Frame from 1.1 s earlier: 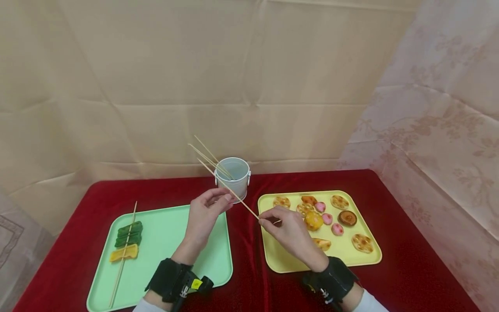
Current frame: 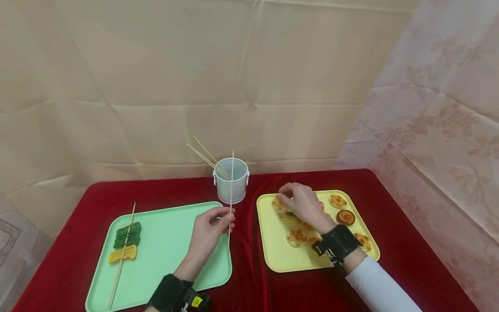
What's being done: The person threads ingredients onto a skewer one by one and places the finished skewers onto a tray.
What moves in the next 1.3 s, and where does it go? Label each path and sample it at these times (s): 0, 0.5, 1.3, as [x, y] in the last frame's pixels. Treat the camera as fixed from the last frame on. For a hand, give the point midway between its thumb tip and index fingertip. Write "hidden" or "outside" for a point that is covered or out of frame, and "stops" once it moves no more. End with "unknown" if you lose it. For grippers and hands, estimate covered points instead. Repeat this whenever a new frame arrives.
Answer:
right hand: [279, 195] [279, 205] unknown

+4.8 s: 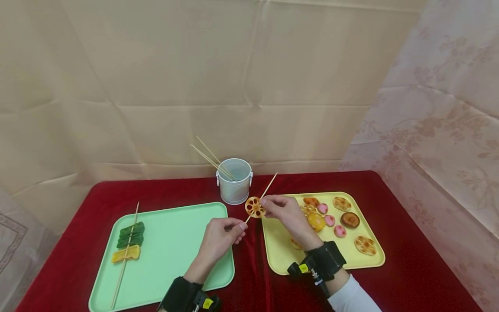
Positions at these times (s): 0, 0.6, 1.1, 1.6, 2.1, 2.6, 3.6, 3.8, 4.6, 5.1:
bamboo skewer: [248, 218] [248, 217] [247, 218] [244, 220] [241, 221] [240, 221] [240, 222] [239, 223] [236, 226] [240, 231]
lotus root slice: [255, 207] [252, 211] [250, 214] [245, 216] [243, 217] [242, 217] [241, 218] [240, 219] [239, 223] [243, 229]
yellow and dark gray fish piece: [291, 220] [291, 220] [291, 220] [291, 220] [289, 218] [288, 217] [279, 196] [277, 195] stops
left hand: [247, 227] [248, 225] [247, 226] [243, 227] [239, 228] [238, 229] [238, 230] [237, 231] [235, 234] [237, 240]
right hand: [261, 201] [258, 205] [261, 203] [284, 206] [288, 219] [289, 219] [276, 192] [276, 190] [278, 186] [280, 185]

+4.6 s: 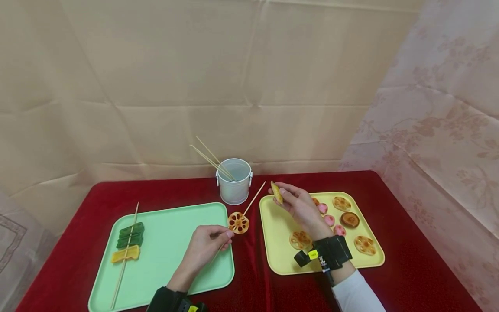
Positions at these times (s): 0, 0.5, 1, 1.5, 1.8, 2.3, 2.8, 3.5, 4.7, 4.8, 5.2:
yellow and dark gray fish piece: [277, 192] [278, 192] [277, 191] [265, 198] [261, 202] [255, 209] [251, 212] [248, 210] stops
lotus root slice: [300, 240] [300, 240] [300, 240] [300, 240] [300, 240] [300, 240] [300, 240] [300, 240] [297, 239] [297, 239] [291, 233]
right hand: [278, 186] [280, 185] [279, 185] [269, 196] [265, 200] [258, 208] [254, 211] [268, 206] [292, 242] [293, 242] [288, 235]

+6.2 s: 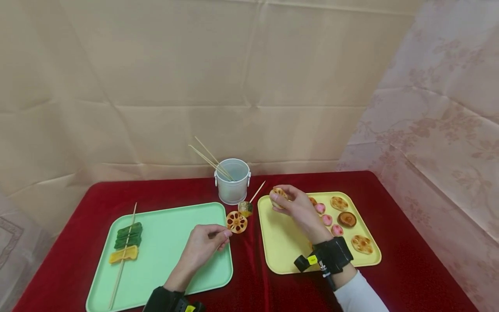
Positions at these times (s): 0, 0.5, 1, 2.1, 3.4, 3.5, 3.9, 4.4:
lotus root slice: [279, 195] [280, 187] [279, 183] [269, 189] [261, 200] [260, 201] stops
right hand: [274, 191] [281, 182] [281, 177] [272, 182] [263, 198] [263, 199] [259, 202] [259, 201]

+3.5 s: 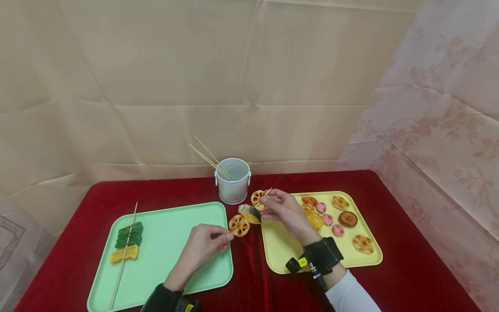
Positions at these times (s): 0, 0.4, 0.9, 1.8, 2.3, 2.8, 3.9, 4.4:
bamboo skewer: [235, 229] [233, 230] [231, 230] [199, 239] [167, 248] [150, 255] [149, 257] hidden
lotus root slice: [239, 225] [236, 226] [234, 225] [203, 234] [169, 245] [152, 251] [152, 253] hidden
yellow and dark gray fish piece: [249, 214] [247, 215] [245, 215] [213, 221] [176, 229] [158, 235] [162, 236] hidden
lotus root slice: [260, 200] [257, 201] [256, 201] [223, 206] [183, 213] [162, 219] hidden hidden
left hand: [234, 238] [231, 237] [227, 236] [198, 248] [165, 261] [149, 268] [170, 216] unknown

